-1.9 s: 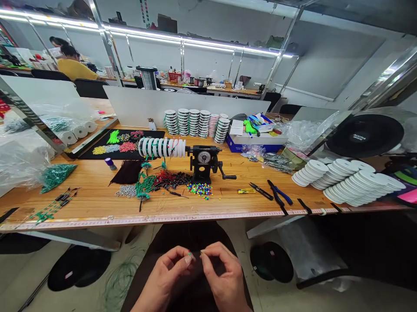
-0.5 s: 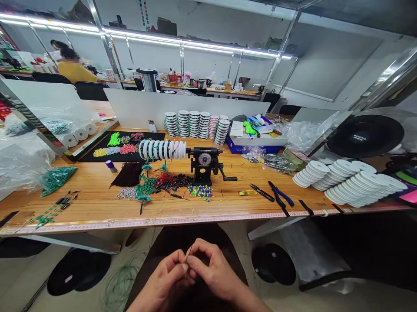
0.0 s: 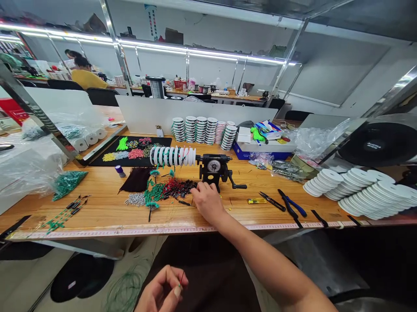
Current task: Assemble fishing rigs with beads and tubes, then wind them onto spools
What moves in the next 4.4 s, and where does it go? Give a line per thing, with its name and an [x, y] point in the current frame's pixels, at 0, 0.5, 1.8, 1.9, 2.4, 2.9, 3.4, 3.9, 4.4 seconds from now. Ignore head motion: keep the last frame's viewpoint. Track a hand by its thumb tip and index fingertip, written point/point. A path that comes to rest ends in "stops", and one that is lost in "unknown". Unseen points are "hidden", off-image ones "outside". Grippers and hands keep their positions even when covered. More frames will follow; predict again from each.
fishing line rig with beads and tubes: [190, 264] [180, 256] [202, 224] [201, 224] [200, 214] [202, 219] [200, 212] [200, 223] [194, 209]
right hand: [196, 194]/[194, 196] [211, 228]/[209, 233] [210, 222]/[204, 221] [208, 225]/[203, 227] [199, 211]/[196, 214] [204, 214]/[204, 215] [199, 208]/[197, 213] [201, 225]/[201, 227] [194, 209]/[194, 212]

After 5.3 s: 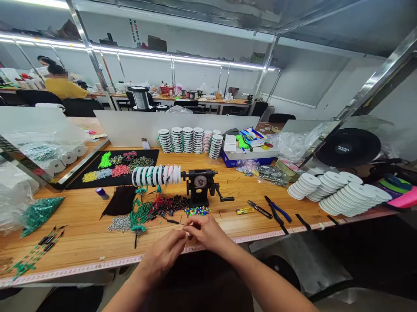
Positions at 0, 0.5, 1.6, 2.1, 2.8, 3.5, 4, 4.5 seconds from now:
fishing line rig with beads and tubes: [187, 234] [188, 245] [190, 241] [187, 233] [191, 247] [194, 245] [192, 246] [191, 249]
left hand: [183, 243]/[193, 244] [186, 242]/[187, 246] [186, 240]/[186, 246] [184, 243]/[192, 243] [191, 243]/[190, 247] [178, 241]/[196, 246] [172, 238]/[192, 245] [177, 242]/[194, 247]
right hand: [185, 229]/[183, 234] [190, 249]/[186, 255] [191, 235]/[192, 241] [185, 230]/[185, 234] [191, 246]/[191, 252] [193, 246]/[192, 254] stops

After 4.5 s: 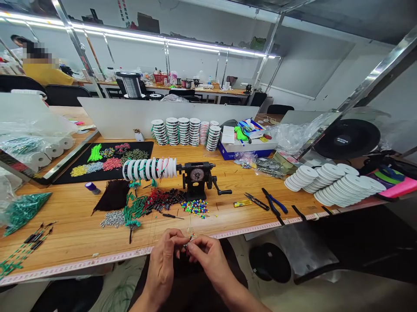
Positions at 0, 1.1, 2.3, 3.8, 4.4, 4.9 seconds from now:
left hand: [171, 239]/[190, 243] [189, 242]/[188, 244] [184, 241]/[188, 244] [184, 242]/[186, 245] [186, 242]/[186, 247] [187, 240]/[184, 250]
right hand: [187, 243]/[186, 251] [192, 242]/[193, 245] [189, 242]/[185, 244] [189, 245]/[188, 249] [191, 241]/[191, 242] [193, 246]/[188, 246]

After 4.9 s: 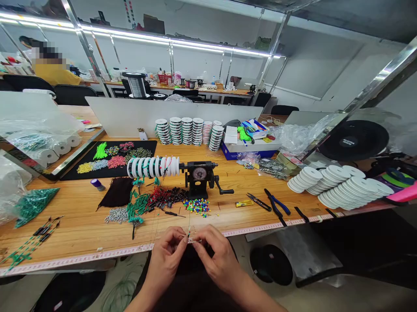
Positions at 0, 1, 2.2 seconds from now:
fishing line rig with beads and tubes: [189, 237] [192, 232] [206, 271]
left hand: [188, 237]/[185, 247] [191, 239]/[193, 242] [198, 267]/[208, 259]
right hand: [194, 243]/[189, 244] [192, 233]/[191, 236] [212, 277]/[215, 283]

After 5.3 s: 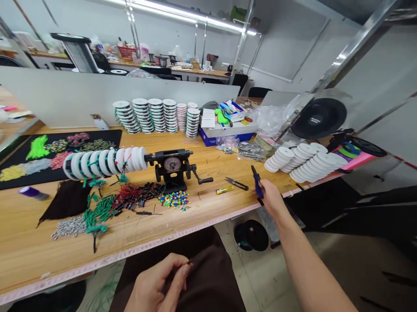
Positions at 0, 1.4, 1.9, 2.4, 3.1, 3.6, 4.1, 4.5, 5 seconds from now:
fishing line rig with beads and tubes: hidden [185, 275] [179, 268] [173, 261] [178, 262] [179, 256] [171, 259] [168, 261] [177, 262]
blue-handled pliers: [258, 185] [205, 291] [261, 181] [251, 183] stops
black thread snips: [237, 184] [237, 184] [237, 184] [233, 178] [189, 283] [211, 258] [223, 202] stops
yellow lighter: [224, 191] [224, 191] [224, 191] [224, 191] [224, 191] [224, 191] [224, 191] [230, 182] [188, 260]
right hand: [255, 180]/[251, 187] [205, 284]/[217, 304] [251, 180]/[249, 183] [237, 180]/[232, 178] [195, 271]/[193, 293] [207, 246]/[206, 264] [225, 190]/[222, 187] [229, 187]/[225, 182] [190, 240]/[191, 277]

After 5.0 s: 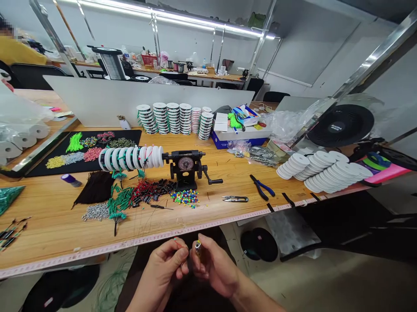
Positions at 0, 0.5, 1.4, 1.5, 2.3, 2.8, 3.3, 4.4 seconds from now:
fishing line rig with beads and tubes: [186, 250] [179, 241] [178, 235] [179, 235] [174, 234] [178, 237] [175, 241] [182, 240]
yellow lighter: [197, 249] [186, 243] [185, 239] [185, 238] [228, 186] [233, 181] stops
left hand: [190, 248]/[188, 255] [185, 239]/[183, 253] [184, 236]/[183, 244] [184, 237]/[183, 244] [180, 236]/[178, 238] [174, 236]/[172, 242] [173, 245]/[175, 244] [176, 246]/[178, 247]
right hand: [199, 232]/[199, 266] [188, 230]/[186, 261] [186, 227]/[183, 254] [186, 226]/[183, 255] [226, 188]/[225, 189] [177, 247]/[177, 246] [180, 245]/[170, 244] [191, 236]/[180, 242]

